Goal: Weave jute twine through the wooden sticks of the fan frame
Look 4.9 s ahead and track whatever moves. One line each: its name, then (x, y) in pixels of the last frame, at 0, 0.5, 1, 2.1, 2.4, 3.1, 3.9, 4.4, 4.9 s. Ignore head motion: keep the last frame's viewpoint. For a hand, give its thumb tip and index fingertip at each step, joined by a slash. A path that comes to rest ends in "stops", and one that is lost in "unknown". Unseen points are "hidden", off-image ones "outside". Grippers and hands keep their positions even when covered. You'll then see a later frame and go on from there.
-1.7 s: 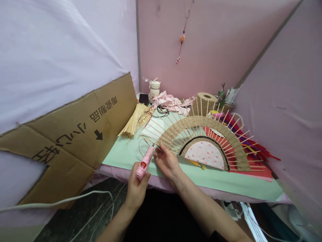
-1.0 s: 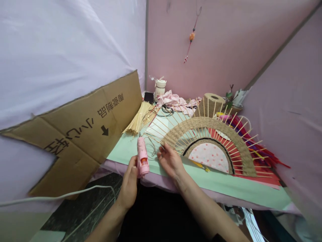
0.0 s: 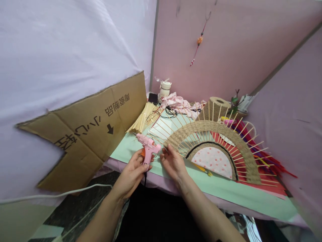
pink hot glue gun: (148, 147) (154, 153) (153, 152) (163, 170) (166, 170) (154, 159) (157, 157) (157, 166) (157, 164)
left hand: (150, 163)/(148, 149) (152, 169)/(151, 153) (152, 167)/(149, 152) (153, 188)/(162, 170) (166, 190)/(164, 170) (155, 172)/(156, 163) (151, 174)/(154, 156) (162, 182)/(157, 169) (158, 174)/(154, 170)

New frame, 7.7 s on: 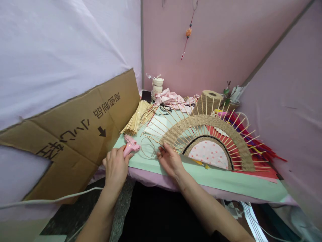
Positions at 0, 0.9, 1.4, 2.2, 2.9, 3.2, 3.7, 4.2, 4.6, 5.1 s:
semicircular woven fan frame with wooden sticks: (208, 138) (212, 139) (213, 139) (216, 140) (216, 140) (217, 140) (217, 140) (216, 140) (215, 141) (218, 142)
strand of jute twine: (147, 147) (157, 144) (160, 146) (161, 147) (161, 149) (163, 149) (163, 150) (159, 151) (160, 150) (163, 149)
left hand: (132, 153)/(126, 147) (158, 141)/(157, 140) (165, 144)/(165, 142) (164, 146)/(161, 144) (158, 151)/(158, 151) (159, 155)/(162, 148) (160, 155)/(163, 148) (155, 149)/(152, 142) (161, 147)/(161, 144) (166, 149)/(162, 147)
right hand: (163, 142)/(167, 143) (167, 143)/(168, 143) (168, 144)/(170, 143) (171, 145)/(171, 144) (169, 145)/(170, 145) (169, 145)/(169, 145) (169, 145)/(168, 145) (169, 146)/(171, 147) (169, 147)/(170, 147) (171, 149)/(170, 149)

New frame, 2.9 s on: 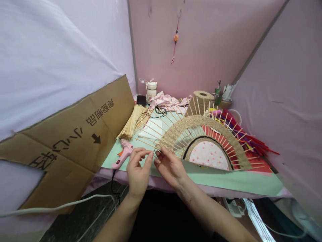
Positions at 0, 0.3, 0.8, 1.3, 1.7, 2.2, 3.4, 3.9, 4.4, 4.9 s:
strand of jute twine: (154, 152) (156, 152) (156, 152) (152, 153) (154, 153) (156, 152) (154, 149) (156, 146) (157, 144) (156, 143)
left hand: (151, 154)/(152, 154) (153, 158)/(155, 151) (154, 158)/(156, 150) (149, 152)/(146, 146) (155, 149)/(155, 147) (159, 151)/(156, 149) (162, 152)/(157, 147) (162, 149)/(158, 146) (159, 146)/(155, 143) (146, 137)/(145, 137)
right hand: (161, 147)/(164, 147) (162, 147)/(162, 147) (162, 148)/(161, 148) (161, 148)/(164, 149) (161, 149)/(163, 149) (163, 151)/(163, 152) (164, 160)/(163, 152) (168, 154)/(161, 152) (166, 154)/(163, 153) (167, 155)/(163, 154)

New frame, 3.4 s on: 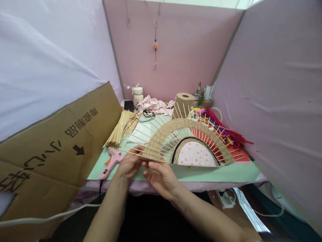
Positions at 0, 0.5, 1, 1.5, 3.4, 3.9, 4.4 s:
strand of jute twine: (141, 153) (143, 151) (143, 148) (142, 148) (140, 147) (148, 145) (145, 147)
left hand: (148, 156)/(144, 151) (149, 153)/(146, 150) (146, 150)/(142, 148) (132, 143)/(132, 142) (130, 139)/(128, 137) (159, 146)/(154, 144) (145, 150)/(141, 142)
right hand: (149, 163)/(149, 156) (153, 157)/(147, 156) stops

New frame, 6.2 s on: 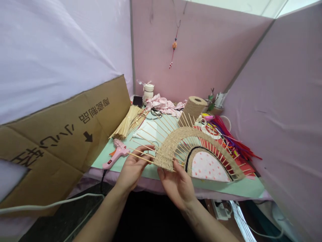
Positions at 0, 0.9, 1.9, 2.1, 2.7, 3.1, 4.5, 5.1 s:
semicircular woven fan frame with wooden sticks: (201, 149) (202, 150) (207, 151) (208, 152) (211, 152) (210, 152) (216, 148) (210, 146)
strand of jute twine: (154, 145) (156, 144) (159, 134) (156, 134) (158, 128) (159, 131) (163, 141) (163, 141)
left hand: (152, 154)/(153, 148) (160, 152)/(161, 153) (145, 120)/(151, 125) (140, 115)/(144, 116) (129, 94)/(130, 92) (118, 92)/(121, 92) unknown
right hand: (174, 159)/(172, 150) (175, 162)/(171, 155) (180, 166)/(176, 157) (180, 168)/(175, 158) (180, 166)/(176, 157) (180, 166)/(175, 157) (185, 158)/(180, 150) (173, 152)/(170, 146)

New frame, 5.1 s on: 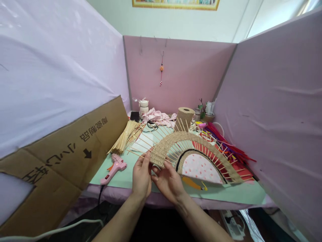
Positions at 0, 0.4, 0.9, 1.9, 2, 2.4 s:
semicircular woven fan frame with wooden sticks: (195, 152) (189, 152) (178, 154) (171, 155) (169, 152) (181, 151)
left hand: (150, 153)/(152, 151) (157, 157)/(148, 151) (150, 152)/(143, 147) (134, 122)/(137, 116) (138, 116)/(141, 111) (153, 109)/(157, 104)
right hand: (163, 161)/(161, 156) (157, 162)/(153, 164) (172, 154)/(170, 154) (219, 152)/(210, 153) (210, 147)/(203, 145) (174, 102)/(170, 100)

